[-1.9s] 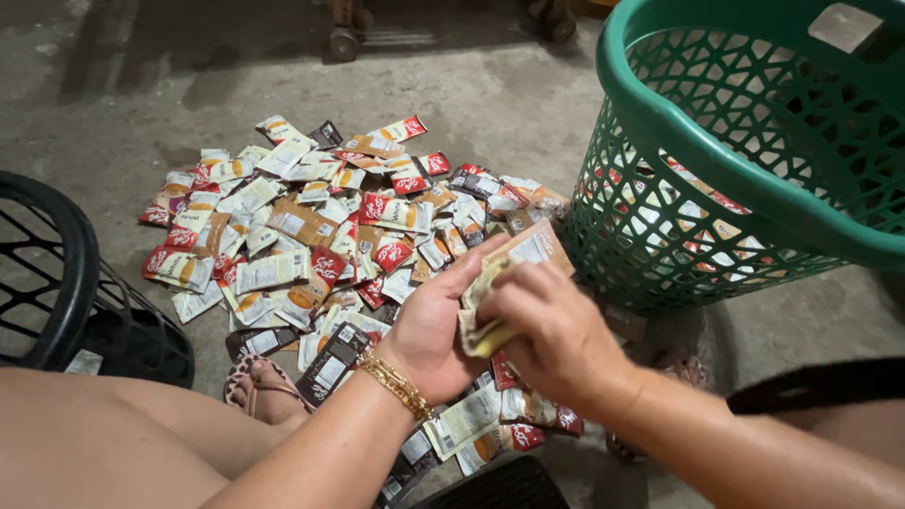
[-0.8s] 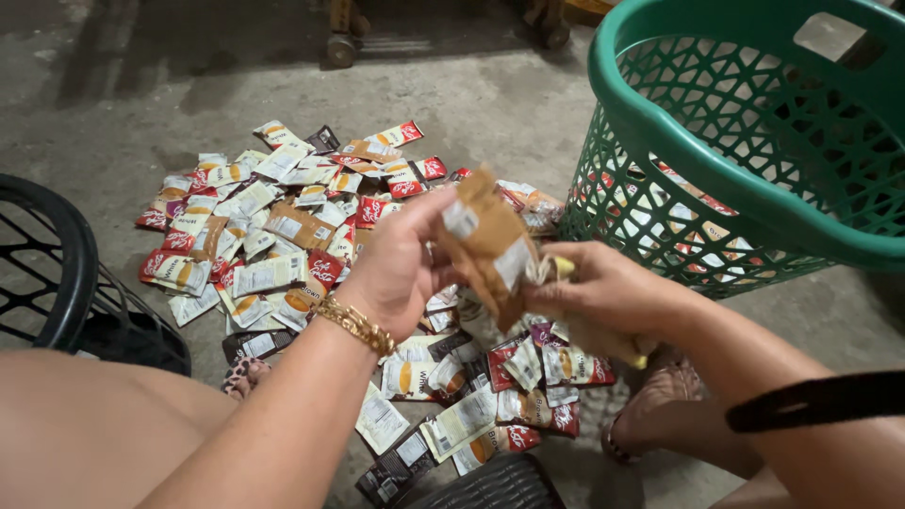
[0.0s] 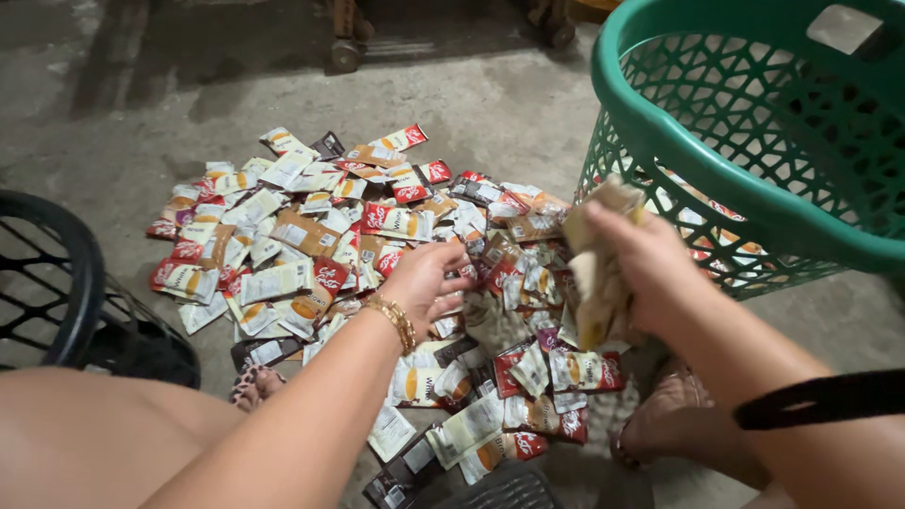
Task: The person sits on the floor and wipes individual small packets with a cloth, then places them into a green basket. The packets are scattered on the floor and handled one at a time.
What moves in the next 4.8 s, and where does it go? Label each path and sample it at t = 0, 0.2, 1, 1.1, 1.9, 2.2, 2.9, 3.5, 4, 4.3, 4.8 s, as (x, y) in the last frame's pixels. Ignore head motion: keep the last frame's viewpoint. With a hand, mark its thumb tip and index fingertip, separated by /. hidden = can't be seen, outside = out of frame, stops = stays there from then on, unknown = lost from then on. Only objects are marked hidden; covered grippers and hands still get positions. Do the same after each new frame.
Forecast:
beige and yellow wiping cloth: (601, 266) (557, 274) (519, 288) (520, 284) (518, 275) (531, 251) (472, 285) (584, 252) (579, 237) (572, 231) (487, 269)
white and red coffee packet: (389, 260) (389, 260) (389, 260) (389, 260) (390, 257) (472, 254) (532, 212) (545, 211) (508, 200) (508, 206) (516, 195)
left hand: (461, 249)/(465, 252) (427, 268)/(428, 273) (377, 272)/(383, 277) (377, 270)/(385, 276) (369, 248)/(372, 246) (432, 239)/(440, 239) (455, 224)/(455, 224) (503, 293)/(487, 282) (458, 155)/(512, 161) (470, 171)/(519, 157) (465, 176)/(513, 172)
right hand: (599, 209)/(592, 213) (550, 246)/(550, 235) (510, 282)/(508, 265) (508, 278)/(506, 262) (512, 265)/(512, 236) (528, 262)/(523, 232) (517, 305)/(497, 284) (573, 168)/(559, 176) (567, 154)/(541, 169) (554, 159)/(551, 173) (509, 282)/(484, 254)

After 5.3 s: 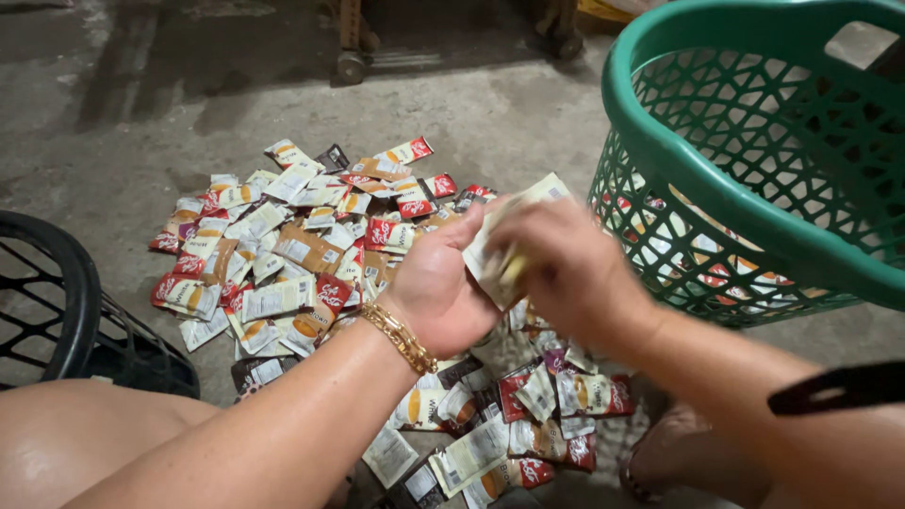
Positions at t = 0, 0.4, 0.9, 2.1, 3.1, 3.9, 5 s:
beige and yellow wiping cloth: (506, 266) (485, 273) (578, 277) (549, 210) (510, 236) (554, 215) (588, 248)
white and red coffee packet: (515, 226) (522, 217) (552, 252) (507, 224) (502, 246) (531, 294) hidden
left hand: (478, 203)/(528, 194) (469, 203)/(518, 196) (534, 312)/(571, 274) (474, 196)/(524, 193) (481, 204)/(519, 200) (520, 260)/(554, 250) (549, 161)/(548, 161)
right hand: (531, 267)/(504, 243) (520, 295)/(488, 264) (566, 199)/(537, 222) (568, 217)/(551, 198) (539, 255)/(515, 228) (555, 205)/(562, 223) (576, 273)/(587, 251)

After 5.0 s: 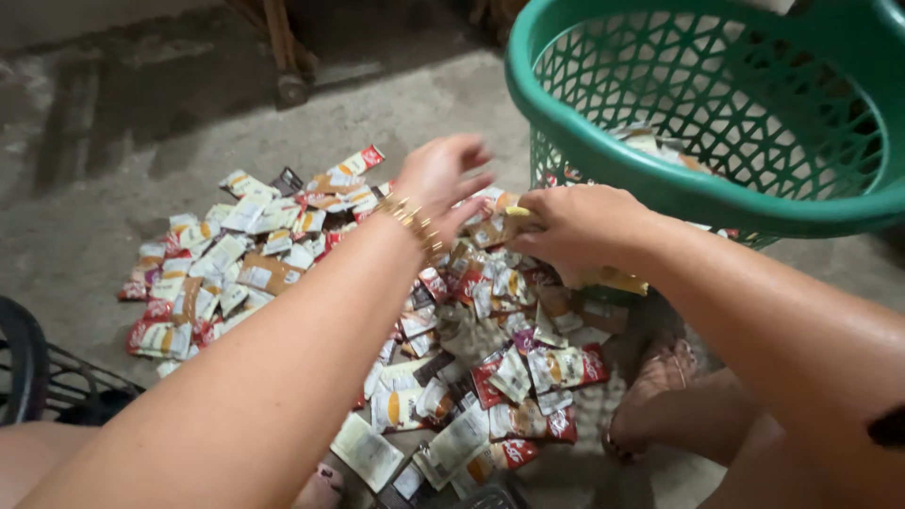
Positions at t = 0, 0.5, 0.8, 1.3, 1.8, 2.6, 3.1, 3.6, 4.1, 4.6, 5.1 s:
beige and yellow wiping cloth: (526, 223) (479, 243) (453, 258) (451, 265) (453, 253) (514, 255) (437, 298) (425, 294) (484, 242) (515, 216) (538, 235)
brown coffee packet: (289, 325) (289, 325) (289, 325) (284, 310) (317, 280) (401, 246) (393, 226) (384, 220) (400, 228) (415, 231) (412, 258)
left hand: (476, 141)/(479, 142) (378, 285)/(378, 286) (352, 311)/(345, 308) (340, 346)/(313, 328) (347, 300)/(342, 305) (413, 210)/(423, 166) (413, 219)/(464, 229) (424, 220)/(460, 230) (458, 258)/(471, 223) (483, 263)/(467, 200) (468, 248)/(504, 252)
right hand: (516, 251)/(528, 226) (478, 262)/(483, 232) (455, 276)/(454, 255) (452, 280)/(460, 263) (455, 273)/(462, 254) (459, 203)/(458, 220) (454, 293)/(437, 284) (452, 298)/(420, 276) (473, 178)/(457, 198) (487, 178)/(478, 178) (486, 161)/(488, 182)

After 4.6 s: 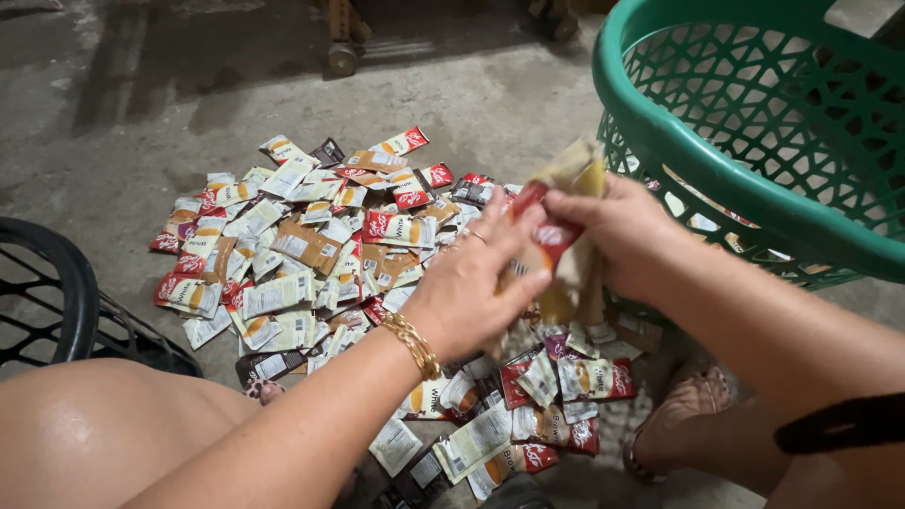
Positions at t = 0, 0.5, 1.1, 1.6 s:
beige and yellow wiping cloth: (577, 233) (601, 257) (513, 269) (511, 255)
brown coffee packet: (529, 252) (534, 283) (491, 269) (492, 278)
left hand: (543, 280)/(530, 212) (532, 263)/(566, 271) (465, 204)/(539, 246) (474, 196)/(544, 245)
right hand: (554, 191)/(541, 189) (557, 174)/(552, 195) (515, 284)/(505, 255) (527, 260)/(504, 239)

